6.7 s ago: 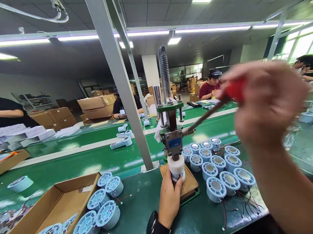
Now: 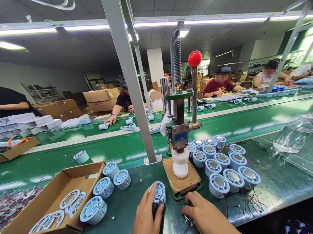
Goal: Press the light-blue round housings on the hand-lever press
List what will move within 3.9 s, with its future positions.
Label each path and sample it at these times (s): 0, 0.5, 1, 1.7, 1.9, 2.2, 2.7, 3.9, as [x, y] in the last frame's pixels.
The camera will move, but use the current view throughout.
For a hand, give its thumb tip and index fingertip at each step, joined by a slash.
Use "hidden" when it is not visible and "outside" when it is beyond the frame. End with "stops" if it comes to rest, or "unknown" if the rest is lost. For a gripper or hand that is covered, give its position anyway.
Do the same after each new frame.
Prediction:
light-blue round housing: [157, 193] [164, 214] [163, 216] [164, 218] [165, 220] stops
right hand: [191, 216]/[185, 217] [194, 230]/[183, 229] [166, 217]/[159, 221] [162, 222]/[160, 229] [162, 223]/[157, 227] [159, 225]/[156, 230] [161, 226]/[157, 231] [164, 231]/[167, 229]

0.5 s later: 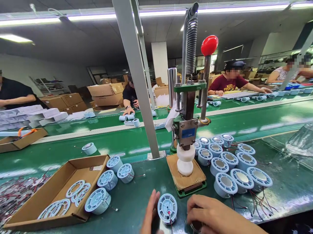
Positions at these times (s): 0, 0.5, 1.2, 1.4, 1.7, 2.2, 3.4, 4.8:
light-blue round housing: [167, 209] [166, 210] [167, 213] [168, 215] stops
metal disc with wires: [196, 226] hidden hidden hidden hidden hidden hidden [167, 218]
right hand: [197, 227]/[186, 225] [170, 212]/[162, 216] [165, 217]/[163, 224] [165, 218]/[160, 222] [163, 220]/[159, 224] [164, 221]/[161, 226] [168, 226]/[171, 225] [167, 221]/[165, 221]

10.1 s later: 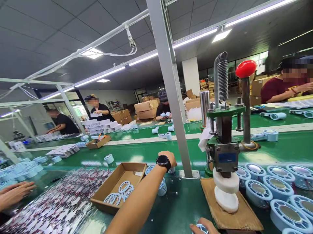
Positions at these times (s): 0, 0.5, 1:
light-blue round housing: [171, 168] [171, 176] [171, 176]
light-blue plastic ring cover: hidden [124, 187] [129, 168]
left hand: [178, 160]/[174, 157] [138, 173]/[136, 171] [132, 165]/[131, 166]

